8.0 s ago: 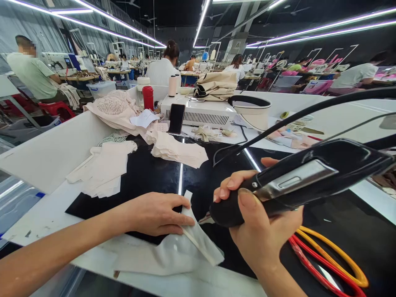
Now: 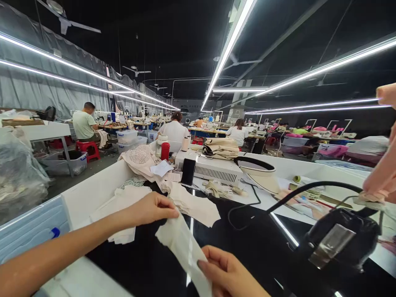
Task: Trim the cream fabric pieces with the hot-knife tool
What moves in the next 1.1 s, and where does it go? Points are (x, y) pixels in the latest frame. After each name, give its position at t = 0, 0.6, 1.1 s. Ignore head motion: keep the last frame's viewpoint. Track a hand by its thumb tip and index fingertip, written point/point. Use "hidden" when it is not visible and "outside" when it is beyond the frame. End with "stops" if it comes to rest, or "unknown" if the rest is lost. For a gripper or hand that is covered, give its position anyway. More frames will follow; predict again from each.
cream fabric piece: (184, 247) (191, 204) (189, 204)
left hand: (181, 214)/(175, 219) (174, 195)/(178, 198) (172, 187)/(181, 188)
right hand: (195, 240)/(198, 254) (199, 199)/(201, 195) (205, 207)/(193, 196)

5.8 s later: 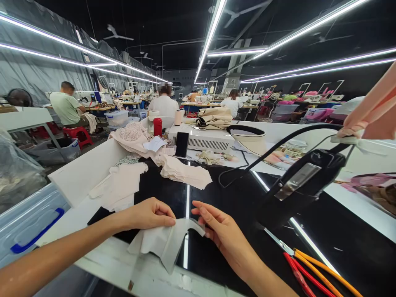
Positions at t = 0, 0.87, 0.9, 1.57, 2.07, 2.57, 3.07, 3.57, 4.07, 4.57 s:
black hot-knife tool: (298, 186) (298, 186) (298, 186) (298, 186) (298, 186) (274, 176) (262, 176) (265, 176) (268, 180) (264, 178)
cream fabric piece: (167, 237) (179, 194) (181, 195) (192, 237) (166, 229) (166, 233) (166, 235) (166, 235) stops
left hand: (179, 227)/(173, 231) (163, 192)/(163, 197) (162, 195)/(161, 200) (193, 237)/(193, 238) (208, 247)/(206, 253) (217, 256)/(208, 254) (215, 256)/(205, 262) (212, 254)/(203, 262) (211, 257)/(205, 260) (212, 252)/(203, 258)
right hand: (196, 204)/(190, 203) (203, 201)/(199, 206) (206, 204)/(200, 208) (207, 262)/(199, 258) (258, 199)/(293, 168) (234, 176)/(257, 176) (236, 176)/(250, 165) (238, 177)/(246, 171) (241, 180)/(250, 173) (236, 180)/(243, 172)

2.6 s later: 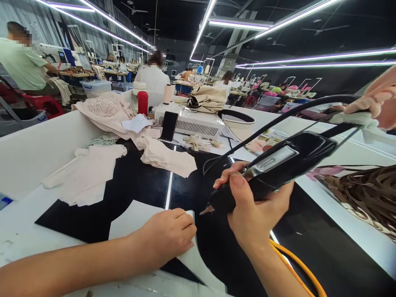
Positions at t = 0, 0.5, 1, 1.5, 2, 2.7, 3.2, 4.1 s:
black hot-knife tool: (272, 170) (257, 169) (261, 169) (263, 174) (258, 171) (256, 170) (264, 168) (254, 171)
left hand: (192, 239)/(184, 238) (190, 239)/(180, 246) (188, 237)/(178, 247) (187, 239)/(180, 243) (188, 236)/(179, 243) (189, 238)/(183, 241) (189, 236)/(181, 242) (192, 238)/(187, 233)
right hand: (226, 167)/(251, 168) (227, 168)/(244, 154) (230, 169)/(239, 161) (234, 173)/(243, 164) (228, 173)/(235, 162) (225, 172)/(234, 160) (230, 170)/(238, 163) (224, 174)/(230, 166)

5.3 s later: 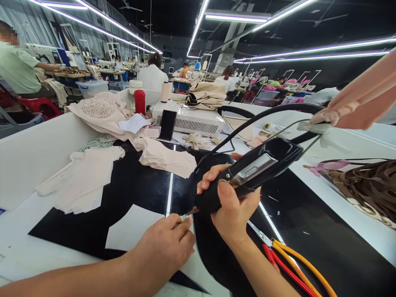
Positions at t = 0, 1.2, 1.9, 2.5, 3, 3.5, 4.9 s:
black hot-knife tool: (251, 173) (333, 221) (307, 224) (283, 210) (288, 211) (300, 216) (292, 205)
cream fabric piece: (140, 225) (142, 213) (139, 211) (138, 208) (140, 210) stops
left hand: (194, 238)/(186, 237) (192, 243)/(191, 250) (186, 234)/(183, 248) (183, 229)/(185, 240) (192, 233)/(185, 241) (192, 231)/(184, 244) (185, 231)/(181, 248)
right hand: (215, 175)/(232, 158) (271, 218)/(285, 188) (256, 222)/(269, 218) (238, 209)/(253, 205) (236, 209)/(257, 207) (249, 213)/(263, 205) (243, 199)/(259, 195)

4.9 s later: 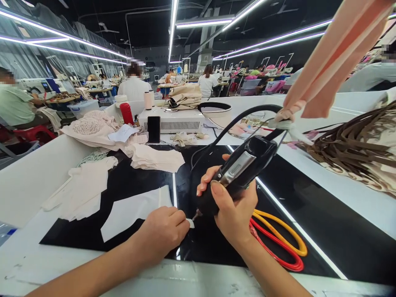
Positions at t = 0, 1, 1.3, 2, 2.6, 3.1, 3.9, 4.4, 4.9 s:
black hot-knife tool: (239, 172) (234, 172) (237, 171) (239, 177) (245, 175) (222, 165) (234, 168) (225, 171) (239, 171)
left hand: (180, 219)/(178, 235) (182, 220)/(188, 226) (182, 217)/(186, 226) (182, 219)/(185, 225) (176, 215)/(176, 222) stops
right hand: (205, 175)/(221, 171) (202, 176)/(215, 171) (203, 176)/(217, 171) (205, 182)/(220, 176) (211, 182)/(225, 162) (194, 171)/(208, 160) (202, 173)/(218, 158) (194, 178)/(209, 163) (202, 178)/(219, 159)

